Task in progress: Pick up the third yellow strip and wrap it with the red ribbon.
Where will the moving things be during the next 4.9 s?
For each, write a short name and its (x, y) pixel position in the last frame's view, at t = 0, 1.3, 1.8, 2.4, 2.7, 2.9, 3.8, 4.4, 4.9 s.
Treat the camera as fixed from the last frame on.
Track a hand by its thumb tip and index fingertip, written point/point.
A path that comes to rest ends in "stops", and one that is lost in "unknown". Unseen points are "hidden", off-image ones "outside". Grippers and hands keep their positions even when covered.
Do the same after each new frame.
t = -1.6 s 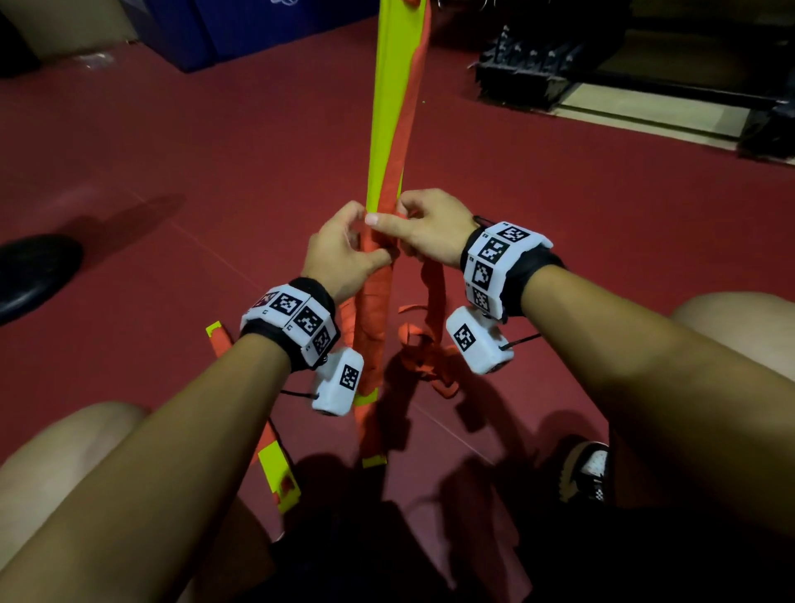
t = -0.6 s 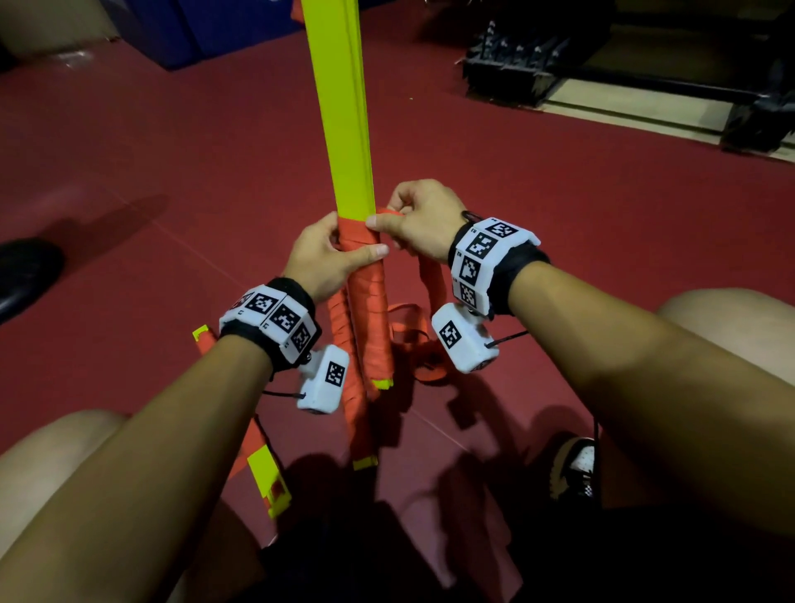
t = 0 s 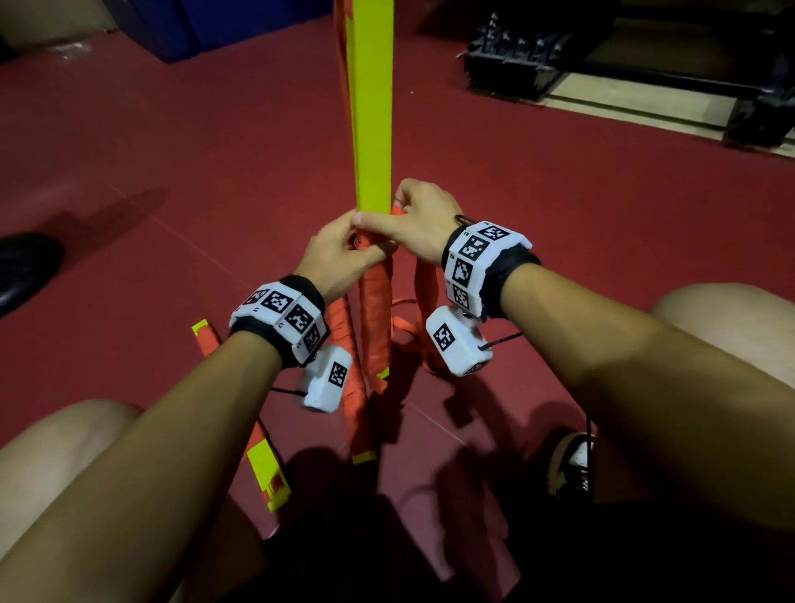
left hand: (394, 249)/(387, 232) (385, 255)/(380, 223) (394, 261)/(391, 231) (384, 256)/(386, 228) (386, 250)/(385, 225) (397, 248)/(390, 230) (392, 249)/(387, 223) (377, 267)/(391, 227) (394, 256)/(379, 225)
right hand: (356, 212)/(398, 213) (367, 209)/(395, 216) (355, 207)/(403, 206) (362, 207)/(401, 205) (378, 203)/(403, 213) (378, 201)/(404, 218) (361, 205)/(396, 221) (363, 219)/(396, 217) (371, 213)/(399, 219)

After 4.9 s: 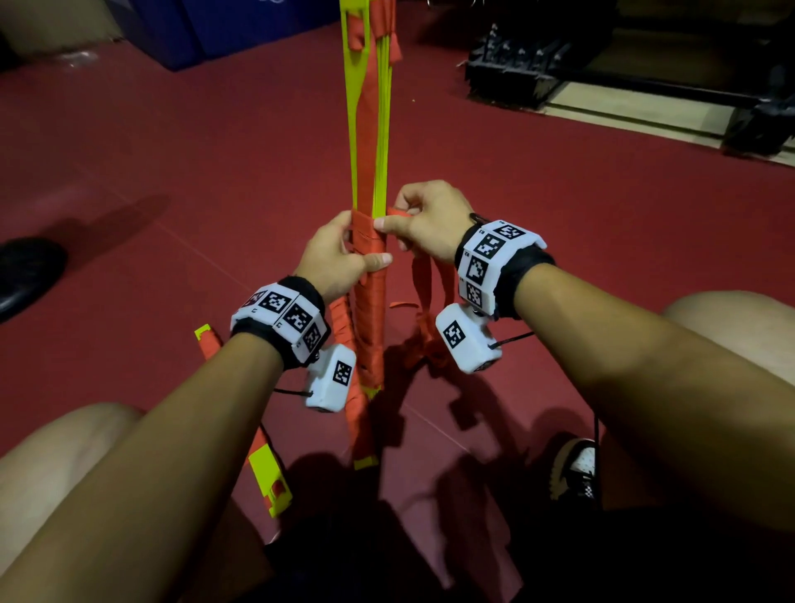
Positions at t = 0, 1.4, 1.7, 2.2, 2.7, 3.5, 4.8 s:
left hand: (396, 262)/(381, 231) (384, 272)/(392, 248) (388, 269)/(385, 243) (394, 265)/(379, 233) (392, 259)/(367, 227) (396, 256)/(384, 247) (398, 256)/(380, 235)
right hand: (374, 219)/(401, 226) (362, 225)/(396, 226) (372, 227)/(396, 225) (374, 225)/(394, 217) (394, 217)/(390, 219) (350, 225)/(391, 226) (377, 216)/(393, 225)

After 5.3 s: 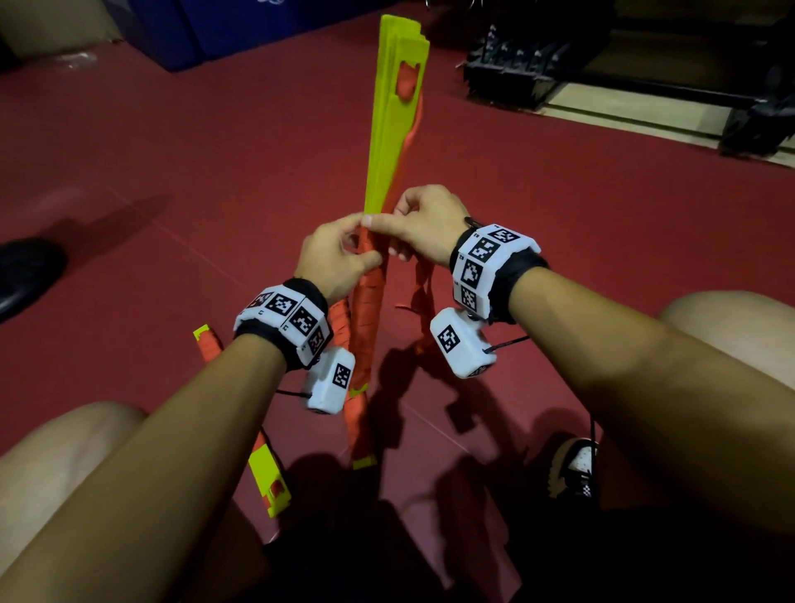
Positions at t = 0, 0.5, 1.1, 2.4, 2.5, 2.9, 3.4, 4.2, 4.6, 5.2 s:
red ribbon: (422, 286) (421, 289) (424, 289) (396, 286) (395, 286) (395, 286) (397, 286) (414, 286) stops
left hand: (382, 259)/(390, 232) (386, 271)/(396, 224) (386, 264)/(375, 232) (383, 256)/(374, 224) (381, 257)/(373, 223) (376, 260)/(370, 226) (384, 264)/(380, 224) (385, 261)/(380, 224) (382, 262)/(375, 227) (392, 260)/(373, 230)
right hand: (364, 215)/(394, 223) (369, 224)/(390, 227) (373, 220)/(388, 224) (386, 236)/(382, 238) (386, 237)/(378, 238) (386, 236)/(368, 235) (381, 238)/(383, 220) (392, 225)/(383, 209) (384, 232)/(383, 228) (383, 221)/(388, 212)

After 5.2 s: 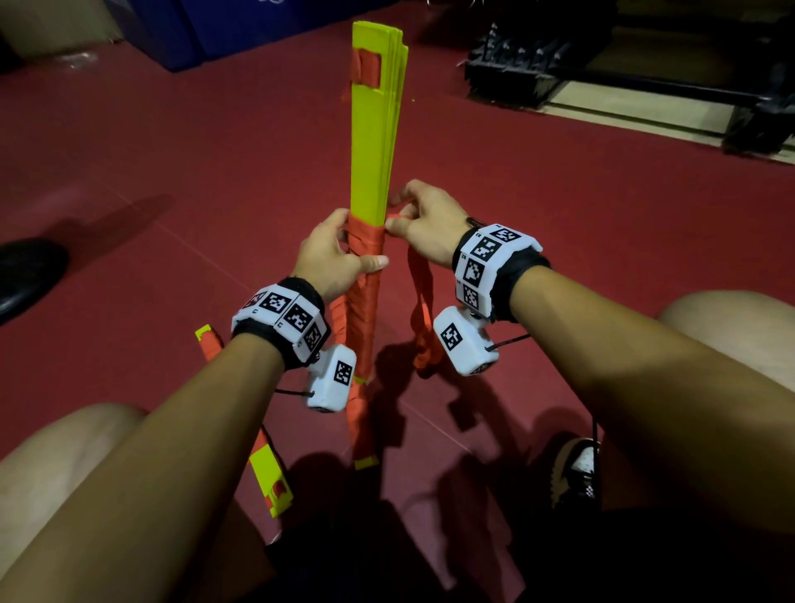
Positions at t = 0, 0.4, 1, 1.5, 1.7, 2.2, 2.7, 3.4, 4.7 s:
bundle of yellow strips: (368, 219) (360, 217) (369, 226) (371, 226) (375, 225) (372, 226) (372, 230) (366, 232) (365, 235)
red ribbon: (421, 286) (419, 286) (428, 287) (433, 293) (433, 294) (428, 290) (432, 291) (435, 290) (439, 290)
left hand: (394, 260)/(375, 230) (396, 254)/(374, 230) (387, 254)/(373, 241) (381, 252)/(381, 239) (386, 250)/(380, 241) (386, 263)/(381, 226) (371, 262)/(378, 228) (390, 254)/(389, 227) (385, 256)/(376, 220)
right hand: (385, 221)/(390, 212) (377, 218)/(386, 220) (376, 218)/(396, 236) (353, 229)/(394, 234) (363, 218)/(400, 229) (370, 221)/(398, 235) (374, 218)/(402, 236) (370, 215)/(405, 234) (374, 215)/(397, 232)

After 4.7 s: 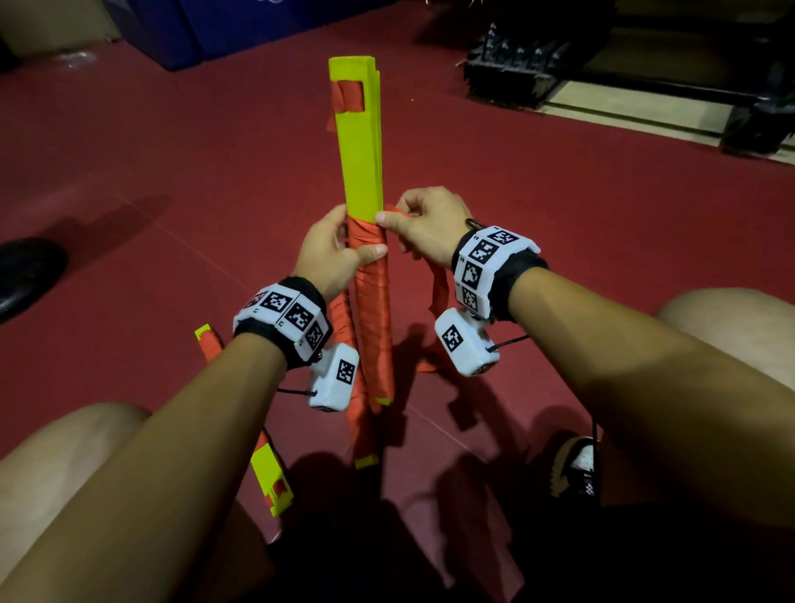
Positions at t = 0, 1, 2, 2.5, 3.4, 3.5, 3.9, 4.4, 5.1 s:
bundle of yellow strips: (366, 234) (376, 236) (374, 241) (382, 253) (378, 247) (375, 245) (374, 246) (379, 253) (371, 248)
left hand: (386, 254)/(377, 218) (372, 265)/(381, 219) (389, 249)/(381, 231) (391, 271)/(400, 231) (387, 266)/(370, 243) (395, 260)/(378, 236) (389, 258)/(380, 240) (385, 273)/(390, 221) (387, 250)/(380, 224)
right hand: (375, 213)/(398, 231) (374, 228)/(399, 233) (363, 219)/(408, 237) (367, 227)/(405, 242) (380, 221)/(406, 233) (384, 217)/(411, 233) (357, 218)/(408, 237) (372, 226)/(399, 243) (381, 213)/(405, 233)

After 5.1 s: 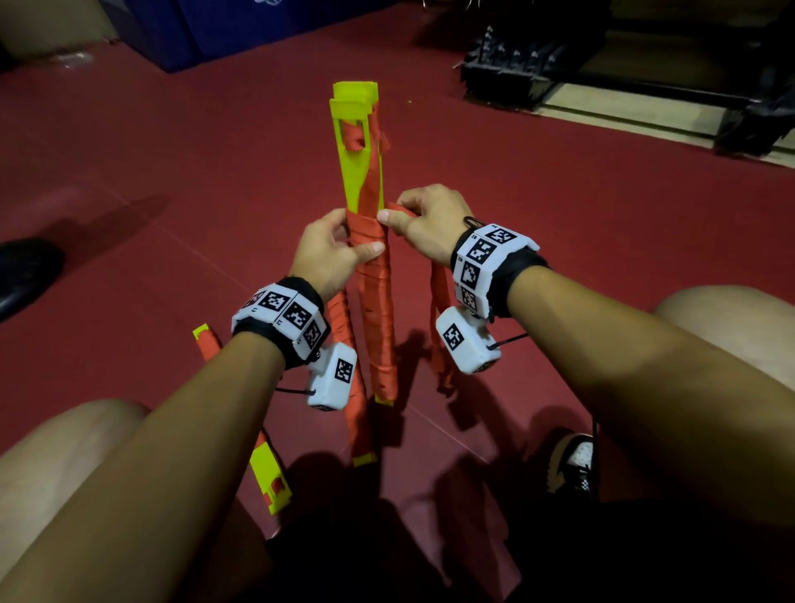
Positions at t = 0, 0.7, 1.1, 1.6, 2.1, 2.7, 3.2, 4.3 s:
bundle of yellow strips: (369, 246) (370, 258) (369, 258) (370, 254) (369, 257) (375, 263) (379, 260) (372, 261)
red ribbon: (439, 291) (429, 293) (431, 290) (437, 287) (428, 292) (436, 283) (421, 287) (426, 287)
left hand: (385, 248)/(378, 223) (386, 266)/(387, 244) (390, 263)/(380, 229) (390, 248)/(377, 228) (389, 248)/(370, 251) (395, 253)/(378, 224) (375, 254)/(379, 217) (388, 244)/(383, 231)
right hand: (379, 211)/(403, 231) (357, 220)/(392, 238) (371, 221)/(397, 235) (375, 214)/(394, 222) (353, 227)/(397, 218) (370, 216)/(398, 226) (377, 218)/(396, 224) (357, 212)/(396, 224)

